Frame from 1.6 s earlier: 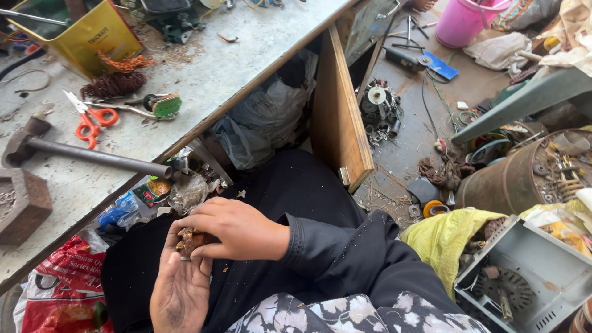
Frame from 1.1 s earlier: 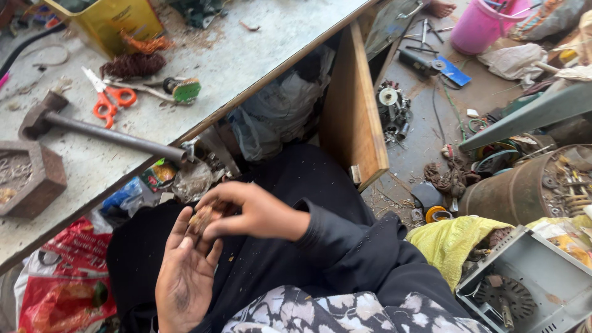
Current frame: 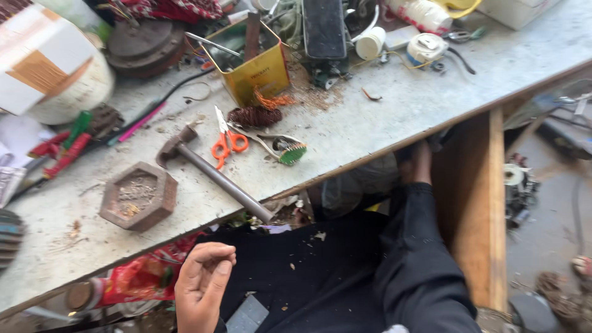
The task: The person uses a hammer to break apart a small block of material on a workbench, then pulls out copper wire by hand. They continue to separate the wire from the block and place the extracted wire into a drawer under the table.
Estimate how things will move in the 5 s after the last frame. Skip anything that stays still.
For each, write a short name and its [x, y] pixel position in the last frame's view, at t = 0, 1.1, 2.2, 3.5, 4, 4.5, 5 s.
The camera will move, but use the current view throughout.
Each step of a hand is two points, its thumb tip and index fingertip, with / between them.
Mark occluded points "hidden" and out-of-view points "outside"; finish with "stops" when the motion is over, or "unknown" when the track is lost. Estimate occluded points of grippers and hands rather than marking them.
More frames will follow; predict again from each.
orange copper wire bundle: [275, 99] [275, 81] [265, 102] [319, 121] [342, 132] [463, 148] [489, 137]
dark brown wire coil: [254, 117] [254, 117] [334, 101] [315, 112] [339, 107] [458, 108] [513, 131]
left hand: [226, 261]/[227, 248] [285, 100]/[275, 52] [252, 122]/[260, 88] [295, 129]/[306, 102] [307, 159]/[329, 108] [317, 126]/[301, 82] [299, 101]/[284, 74]
right hand: [417, 132]/[411, 126] [371, 154]/[383, 122] [340, 118]/[334, 106] [322, 147]/[342, 100] [347, 134]/[354, 109] [484, 145]/[486, 119] [488, 134]/[498, 130]

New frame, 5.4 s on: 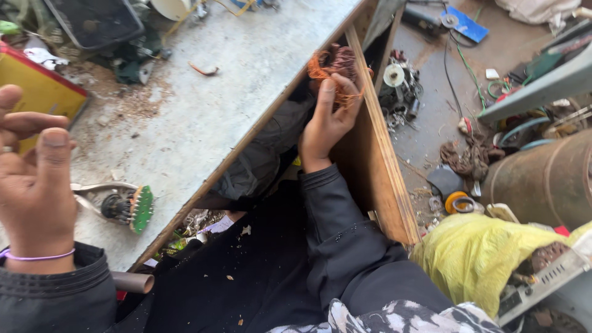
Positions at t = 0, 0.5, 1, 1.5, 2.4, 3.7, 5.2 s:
left hand: [62, 137]/[24, 109] [77, 132]/[30, 102] [101, 128]/[63, 98] [96, 125]/[63, 98] [105, 121]/[67, 91] [104, 127]/[65, 90] [117, 148]/[71, 106]
right hand: [329, 84]/[335, 75] [305, 74]/[308, 69] [271, 92]/[274, 79] [280, 83]/[285, 74] [285, 82]/[290, 71] [314, 76]/[319, 68] [281, 88]/[285, 76]

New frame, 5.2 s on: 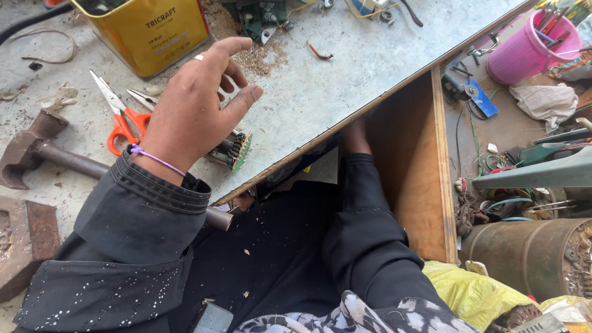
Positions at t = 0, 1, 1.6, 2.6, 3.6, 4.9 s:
black rotary switch with green circuit board: [232, 150] [232, 150] [232, 150] [232, 150] [227, 109] [245, 82]
left hand: [260, 92]/[248, 41] [266, 91]/[267, 66] [365, 120]/[356, 117] [130, 66]/[110, 38] outside [181, 59]/[198, 35]
right hand: [340, 97]/[346, 88] [360, 108]/[360, 106] [367, 101]/[369, 99] [350, 102]/[346, 88] [202, 138]/[207, 86] [230, 107]/[249, 62]

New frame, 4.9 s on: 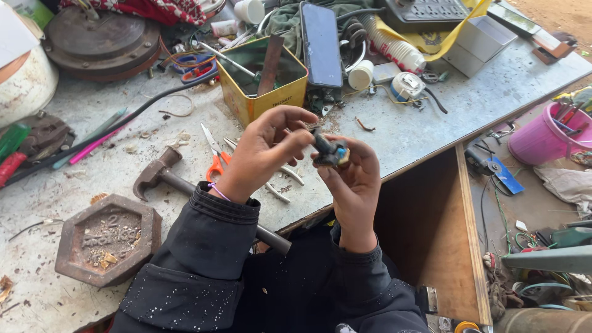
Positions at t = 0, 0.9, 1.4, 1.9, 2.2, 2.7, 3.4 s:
black rotary switch with green circuit board: [330, 152] outside outside hidden hidden hidden hidden
wooden cabinet door: [439, 231] [439, 231] [439, 231] [439, 231] [439, 231] [439, 231] [404, 195]
left hand: [306, 135]/[312, 120] [275, 92]/[282, 94] unknown
right hand: [323, 168]/[343, 140] [534, 314]/outside outside outside outside [502, 275]/[507, 274] [372, 244]/[382, 246]

